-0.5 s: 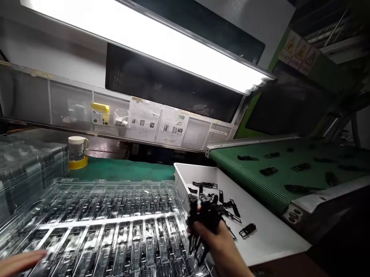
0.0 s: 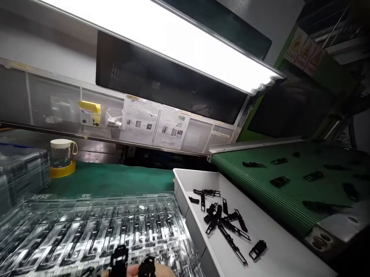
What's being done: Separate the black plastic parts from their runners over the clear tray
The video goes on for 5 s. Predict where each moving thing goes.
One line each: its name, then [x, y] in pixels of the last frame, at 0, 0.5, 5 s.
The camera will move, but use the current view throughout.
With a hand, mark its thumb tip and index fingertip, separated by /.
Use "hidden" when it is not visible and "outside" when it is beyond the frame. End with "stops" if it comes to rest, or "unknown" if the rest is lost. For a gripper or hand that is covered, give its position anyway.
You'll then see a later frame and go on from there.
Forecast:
bunch of black plastic parts: [175, 240] [151, 222] hidden

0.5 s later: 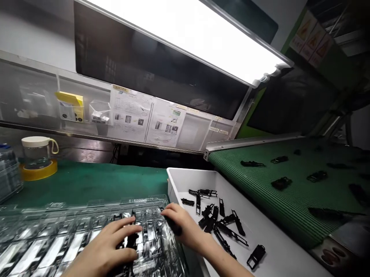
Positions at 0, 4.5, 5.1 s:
bunch of black plastic parts: hidden [118, 244] [111, 240]
right hand: [171, 229]/[160, 217] [118, 258]/[109, 228] [114, 263]/[118, 225]

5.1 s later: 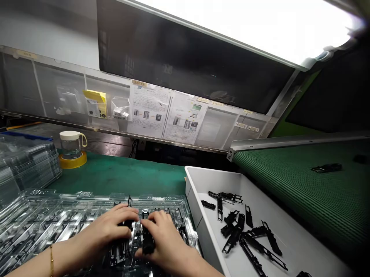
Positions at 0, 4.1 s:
right hand: [134, 261]/[138, 222] [179, 221]/[168, 212]

